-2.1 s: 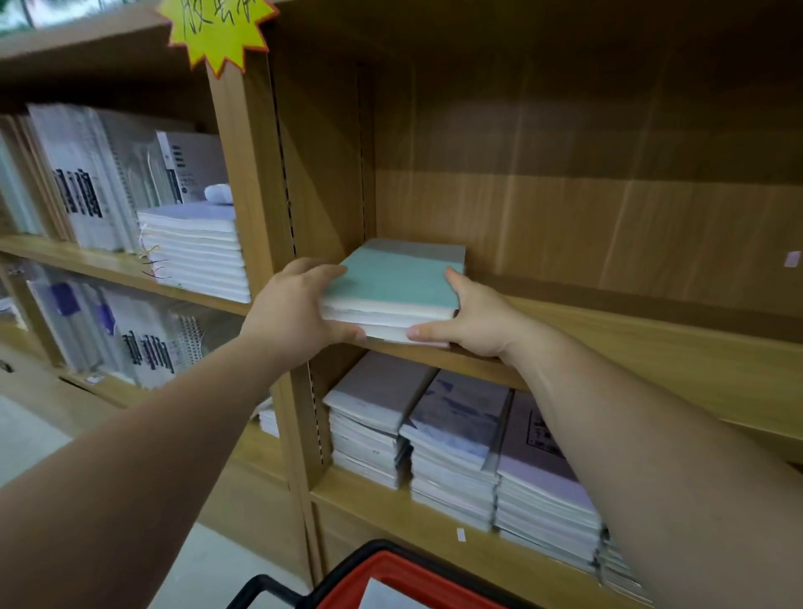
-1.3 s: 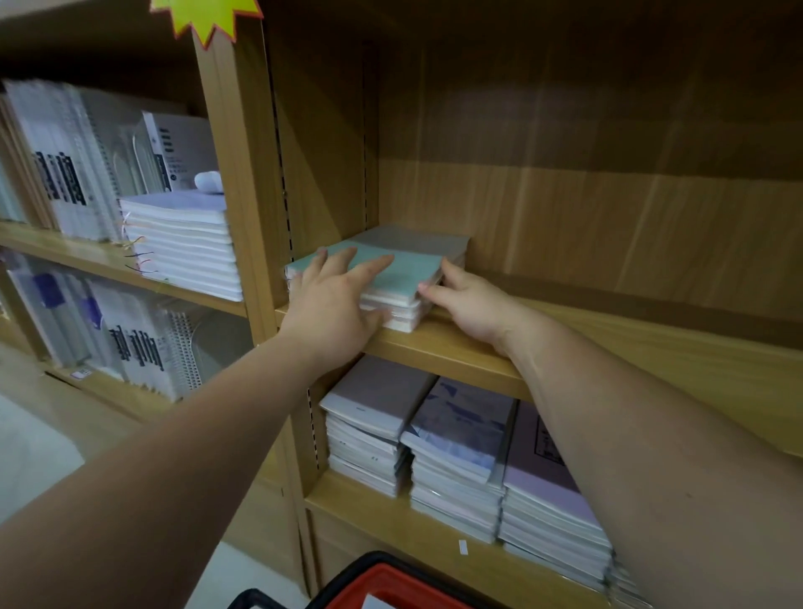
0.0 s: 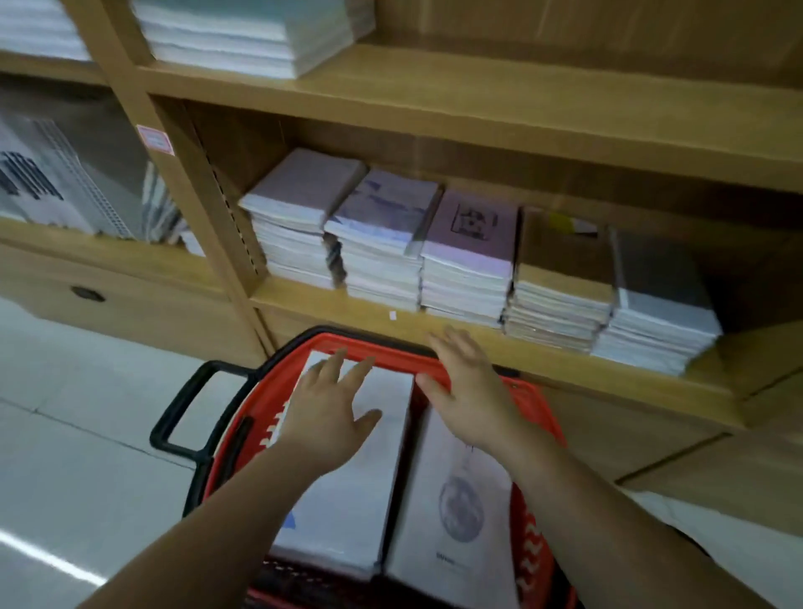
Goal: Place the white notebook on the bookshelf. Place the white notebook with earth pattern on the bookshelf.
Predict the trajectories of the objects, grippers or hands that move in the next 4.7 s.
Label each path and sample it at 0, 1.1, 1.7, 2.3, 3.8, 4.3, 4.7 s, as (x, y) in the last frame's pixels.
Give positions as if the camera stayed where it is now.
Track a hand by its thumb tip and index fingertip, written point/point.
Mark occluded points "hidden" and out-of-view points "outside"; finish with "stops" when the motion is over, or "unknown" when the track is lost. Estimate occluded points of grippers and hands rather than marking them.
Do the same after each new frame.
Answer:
white notebook stack with blue triangle: (345, 462) (343, 458) (364, 393) (415, 78) outside outside outside
left hand: (381, 407)/(370, 355) (307, 462)/(306, 405) (319, 410)/(312, 340) (287, 131)/(280, 22) (369, 41)/(364, 6) (381, 262)/(367, 207) (437, 477)/(426, 425)
right hand: (416, 371)/(424, 327) (386, 459)/(408, 415) (417, 398)/(419, 355) (503, 94)/outside (408, 52)/(463, 21) (433, 234)/(454, 171) (456, 464)/(464, 451)

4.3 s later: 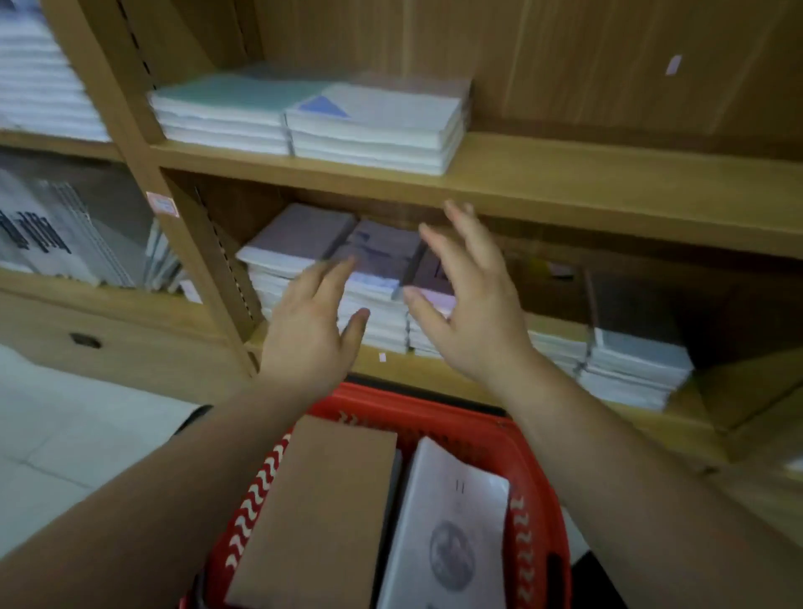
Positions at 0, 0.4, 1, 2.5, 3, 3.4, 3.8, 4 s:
white notebook stack with earth pattern: (449, 540) (449, 540) (466, 549) (329, 516) (343, 511) (377, 418) (524, 222) (591, 110)
left hand: (363, 309)/(350, 259) (426, 518)/(414, 464) (433, 524)/(421, 458) (305, 493)/(285, 445) (313, 496)/(308, 429) (327, 411)/(323, 331) (429, 225)/(425, 102) (498, 117)/(515, 50)
right hand: (407, 284)/(425, 228) (445, 504)/(454, 490) (445, 504)/(469, 502) (370, 511)/(402, 465) (378, 499)/(397, 452) (428, 402)/(450, 348) (596, 242)/(633, 159) (665, 120)/(684, 67)

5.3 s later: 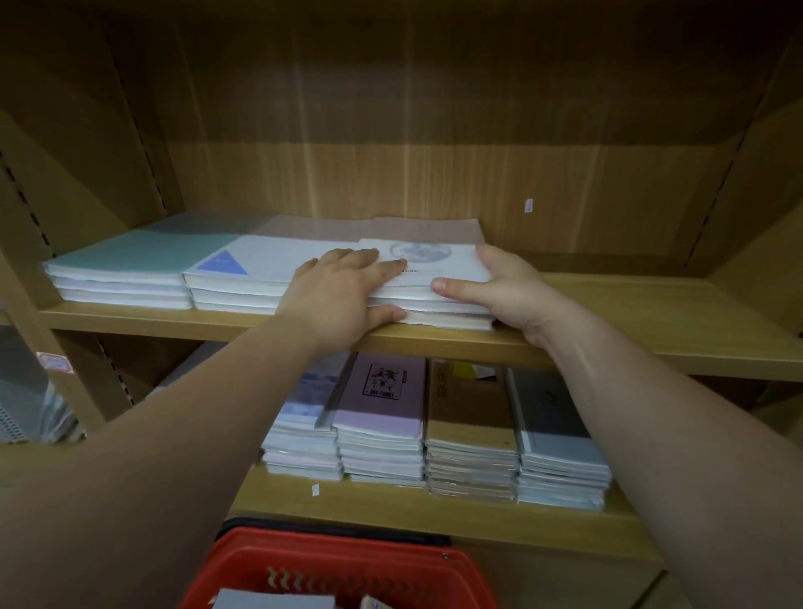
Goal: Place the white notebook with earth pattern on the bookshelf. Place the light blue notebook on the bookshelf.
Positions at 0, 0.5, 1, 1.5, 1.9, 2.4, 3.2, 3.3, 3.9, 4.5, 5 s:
light blue notebook stack: (374, 604) (374, 604) (374, 604) outside outside outside outside outside outside (317, 572) (614, 327)
left hand: (406, 304)/(402, 252) (377, 400)/(361, 339) outside outside outside outside outside outside outside (256, 562)/(233, 421) (542, 307)/(526, 218)
right hand: (429, 285)/(444, 261) (425, 393)/(463, 315) outside outside outside outside outside outside outside (422, 518)/(447, 417) (723, 316)/(720, 250)

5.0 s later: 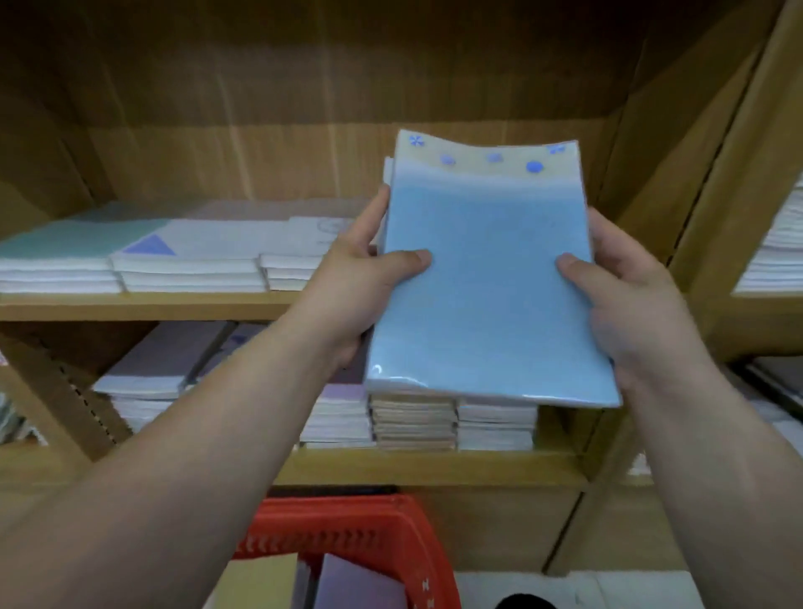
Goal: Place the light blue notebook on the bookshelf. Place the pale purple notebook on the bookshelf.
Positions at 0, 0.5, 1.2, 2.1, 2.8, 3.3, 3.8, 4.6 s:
light blue notebook stack: (489, 276) (487, 240) (474, 237) (474, 238) hidden hidden hidden hidden
pale purple notebook stack: (358, 588) (358, 588) (358, 588) (358, 588) (358, 588) outside outside outside
left hand: (422, 262)/(407, 186) (449, 281)/(430, 233) (438, 277)/(425, 221) (422, 279)/(420, 230) outside/(324, 592) outside/(309, 598) outside/(348, 552) outside/(175, 589)
right hand: (562, 259)/(557, 205) (528, 225)/(528, 230) (496, 272)/(517, 220) (501, 251)/(541, 224) outside/(361, 596) unknown

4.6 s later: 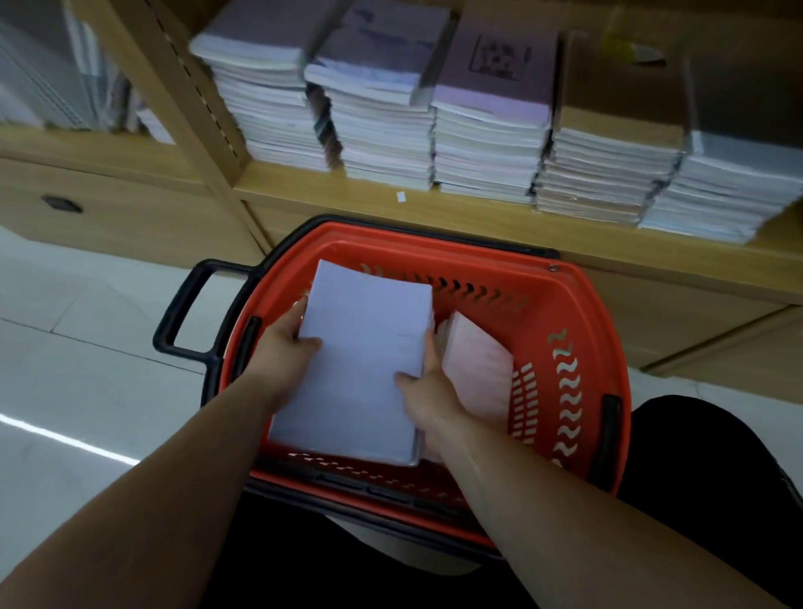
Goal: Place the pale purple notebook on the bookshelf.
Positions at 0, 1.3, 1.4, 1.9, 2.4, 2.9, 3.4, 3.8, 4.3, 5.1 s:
pale purple notebook stack: (360, 367) (419, 300) (419, 248) hidden hidden hidden hidden outside outside outside
left hand: (318, 339)/(316, 294) (368, 346)/(345, 269) (351, 331)/(332, 247) unknown
right hand: (398, 372)/(426, 326) (469, 329)/(495, 267) (473, 319)/(501, 247) unknown

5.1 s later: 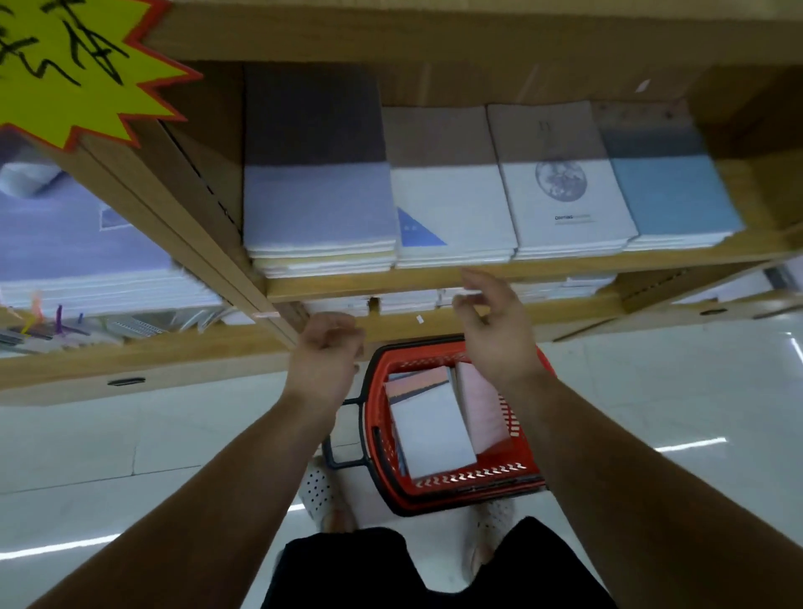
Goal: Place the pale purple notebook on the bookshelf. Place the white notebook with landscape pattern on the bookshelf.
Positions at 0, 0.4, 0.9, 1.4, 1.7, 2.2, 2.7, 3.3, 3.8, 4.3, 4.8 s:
white notebook stack with landscape pattern: (429, 424) (429, 424) (429, 424) (427, 422) (431, 423) (449, 426) (506, 426) (553, 342) (466, 191) (460, 180) (456, 167)
left hand: (362, 333)/(359, 323) (442, 406)/(429, 393) (427, 424)/(402, 402) (412, 418)/(384, 397) (413, 417)/(392, 393) (431, 422)/(412, 396) (478, 429)/(463, 377) (508, 345)/(485, 280) (445, 217)/(422, 165) (424, 267)/(412, 195) (425, 247)/(415, 169)
right hand: (460, 297)/(460, 273) (512, 393)/(510, 374) (460, 412)/(461, 398) (448, 409)/(454, 387) (453, 410)/(460, 390) (473, 412)/(470, 397) (548, 408)/(544, 376) (611, 318)/(614, 260) (515, 174)/(513, 159) (512, 226)/(507, 201) (499, 199)/(509, 161)

